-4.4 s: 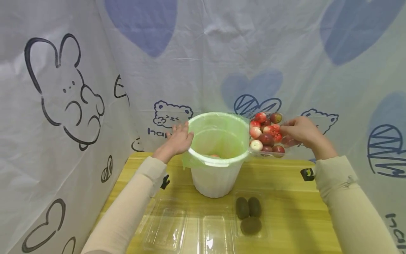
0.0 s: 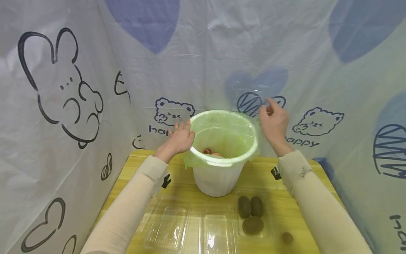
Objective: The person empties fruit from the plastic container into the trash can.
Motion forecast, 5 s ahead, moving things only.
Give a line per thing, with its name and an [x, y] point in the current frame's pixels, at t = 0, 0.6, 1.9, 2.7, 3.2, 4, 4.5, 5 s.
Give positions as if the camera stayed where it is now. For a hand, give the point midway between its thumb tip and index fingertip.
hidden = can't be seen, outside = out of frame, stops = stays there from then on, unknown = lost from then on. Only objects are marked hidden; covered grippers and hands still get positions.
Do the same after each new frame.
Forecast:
clear plastic plum container: [249, 111] [272, 131] [298, 203] [294, 214] stops
single dark red plum: [287, 238] [287, 238] [287, 238] [287, 238] [287, 238] [287, 238] [287, 238] [268, 208]
right hand: [260, 103] [282, 118] [301, 192] [299, 201] [291, 187] [268, 192] [265, 196] [263, 202]

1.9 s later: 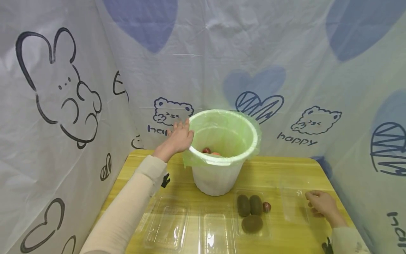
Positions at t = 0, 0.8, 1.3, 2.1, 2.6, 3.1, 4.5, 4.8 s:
clear plastic plum container: [296, 202] [292, 212] stops
single dark red plum: [266, 207] [266, 207] [266, 207] [266, 207] [266, 207] [266, 207] [270, 181] [268, 164]
right hand: [300, 190] [298, 199] [290, 185] [267, 191] [264, 195] [262, 200] [266, 180] [265, 163]

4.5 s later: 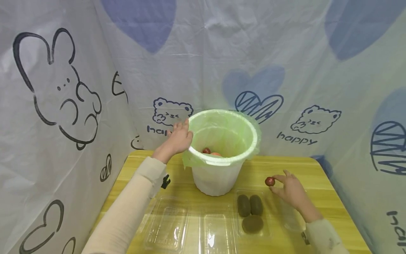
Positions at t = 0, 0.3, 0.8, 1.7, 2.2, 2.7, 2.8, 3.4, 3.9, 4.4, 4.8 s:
single dark red plum: [270, 181] [268, 164] [267, 146] [246, 138] hidden hidden hidden hidden hidden hidden hidden
right hand: [266, 180] [265, 163] [260, 147] [245, 138] [249, 137] [262, 148] [263, 153] [263, 179] [264, 192] [261, 201] [259, 205]

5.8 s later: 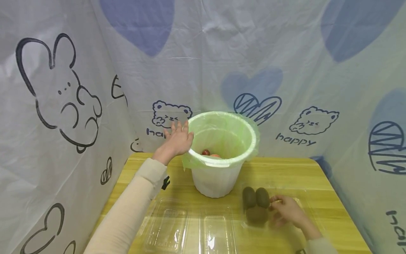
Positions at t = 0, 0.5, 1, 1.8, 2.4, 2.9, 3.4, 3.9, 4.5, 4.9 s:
clear plastic kiwi container: [257, 206] [267, 192] [274, 176] [275, 144] [250, 129] [242, 122] [238, 119] [232, 119] stops
three brown kiwis: [256, 205] [266, 191] [274, 175] [274, 145] [249, 130] [240, 127] [233, 122] [227, 121] [228, 140] [221, 150]
right hand: [266, 199] [277, 186] [284, 172] [284, 140] [262, 124] [252, 121] [248, 114] [244, 111] stops

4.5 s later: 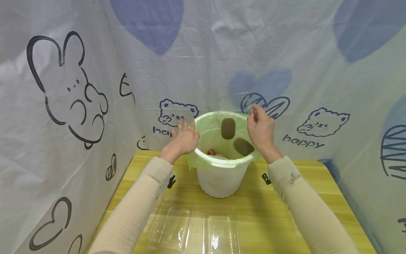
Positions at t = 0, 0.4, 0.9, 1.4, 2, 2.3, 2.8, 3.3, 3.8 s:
clear plastic kiwi container: [239, 117] [238, 116] [242, 114] [251, 114] [273, 142] [280, 166] [272, 199] [260, 222] hidden
three brown kiwis: [235, 138] [229, 147] [229, 147] hidden hidden hidden hidden hidden hidden
right hand: [248, 111] [248, 110] [252, 108] [263, 111] [283, 136] [291, 157] [280, 191] [268, 209] unknown

